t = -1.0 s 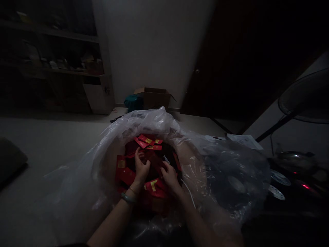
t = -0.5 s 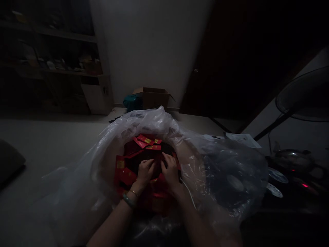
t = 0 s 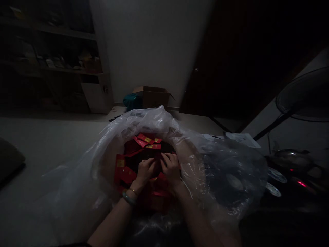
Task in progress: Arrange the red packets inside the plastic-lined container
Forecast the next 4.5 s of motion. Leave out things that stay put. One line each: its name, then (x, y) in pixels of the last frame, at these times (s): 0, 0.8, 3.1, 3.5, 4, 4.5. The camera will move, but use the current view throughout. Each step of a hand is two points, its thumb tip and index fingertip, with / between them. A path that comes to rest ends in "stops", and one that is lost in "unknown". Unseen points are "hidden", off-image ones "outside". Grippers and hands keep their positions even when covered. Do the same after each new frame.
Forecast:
left hand: (155, 161)/(157, 160) (153, 157)/(154, 158) (152, 169)/(152, 158) stops
right hand: (162, 159)/(159, 153) (161, 161)/(162, 161) (160, 156)/(158, 161) (159, 154)/(155, 158) (158, 153)/(154, 159) unknown

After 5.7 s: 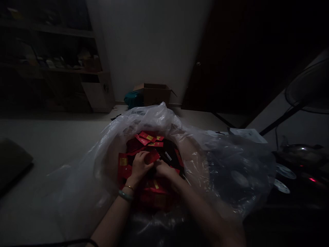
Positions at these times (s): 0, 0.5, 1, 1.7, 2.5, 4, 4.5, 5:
red packet with gold label: (151, 158) (150, 157) (153, 157) (154, 155) (149, 151) (148, 154) stops
left hand: (152, 161)/(150, 153) (151, 159)/(148, 152) (152, 162)/(152, 147) (151, 158)/(155, 154) (149, 153)/(152, 151) (152, 156)/(149, 149) (150, 155)/(146, 149) (149, 155)/(146, 148)
right hand: (153, 177)/(149, 168) (159, 162)/(157, 159) (159, 151)/(159, 149) (156, 149)/(158, 148) (152, 142)/(152, 146) (151, 149)/(151, 150) unknown

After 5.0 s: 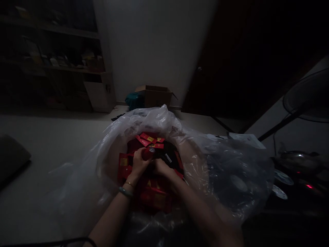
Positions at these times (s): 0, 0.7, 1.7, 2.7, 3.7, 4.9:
red packet with gold label: (147, 154) (147, 154) (152, 159) (153, 162) (154, 163) (152, 167)
left hand: (150, 156)/(147, 149) (151, 156)/(147, 149) (155, 156)/(154, 152) (154, 158)/(154, 152) (155, 159)/(154, 155) (155, 158)/(154, 158)

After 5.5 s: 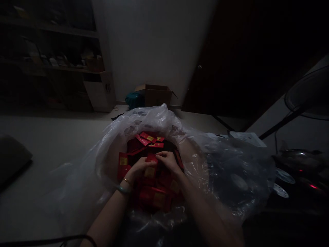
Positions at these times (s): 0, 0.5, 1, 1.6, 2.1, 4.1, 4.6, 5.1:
red packet with gold label: (151, 168) (149, 165) (150, 168) (149, 171) (148, 172) (155, 183) (154, 180) (151, 183)
black heat sealer with white cord: hidden (172, 163) (165, 158) (163, 159) (164, 161) (170, 167) stops
left hand: (158, 163)/(158, 162) (156, 160)/(156, 159) (157, 163)/(157, 162) (154, 156)/(154, 160) (156, 159)/(154, 160) (159, 201)/(156, 189) (163, 206)/(161, 187) (146, 207)/(150, 186)
right hand: (156, 156)/(154, 155) (166, 164)/(168, 159) (160, 160)/(157, 155) (156, 158)/(154, 156) (157, 157)/(155, 155) (166, 196)/(161, 190) (162, 204)/(162, 196) (160, 198)/(159, 200)

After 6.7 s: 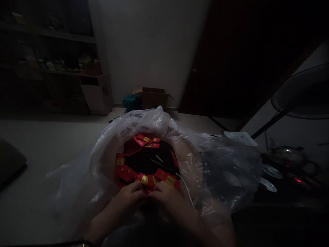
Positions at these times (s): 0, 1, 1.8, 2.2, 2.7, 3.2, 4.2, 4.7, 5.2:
red packet with gold label: (166, 178) hidden (158, 174) (156, 166) (155, 164) (156, 164) (156, 163) (154, 163) (153, 160)
stack of flat red packets: (148, 196) (146, 200) (140, 206) (136, 211) stops
left hand: (145, 197)/(148, 201) (150, 201)/(152, 203) (143, 222)/(149, 197) (156, 157)/(151, 149) (157, 168)/(156, 168) (157, 170)/(158, 167) (154, 168)/(156, 158) (152, 169)/(152, 157) (149, 167)/(151, 157)

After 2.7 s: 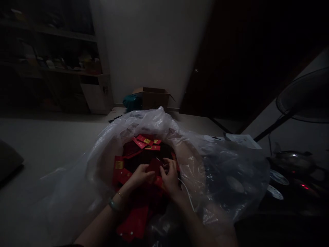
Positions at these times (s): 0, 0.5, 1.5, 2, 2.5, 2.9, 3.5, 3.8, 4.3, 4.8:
red packet with gold label: (155, 168) (156, 169) (156, 168) (155, 167) (153, 164) (150, 160) (150, 156) (150, 156) (148, 158) (147, 161)
left hand: (157, 173)/(156, 173) (157, 175)/(159, 172) (154, 173)/(156, 162) (152, 173)/(153, 160) (149, 172)/(151, 161) (146, 167)/(145, 157) (148, 163)/(147, 153) (147, 163)/(145, 154) (147, 163)/(143, 158) (148, 164)/(144, 157)
right hand: (161, 166)/(161, 160) (158, 167)/(157, 165) (159, 163)/(158, 165) (156, 163)/(155, 163) (158, 157)/(155, 163) (158, 151)/(155, 154) (155, 148)/(153, 153) (158, 143)/(152, 151) (154, 152)/(152, 152) (151, 155)/(153, 155)

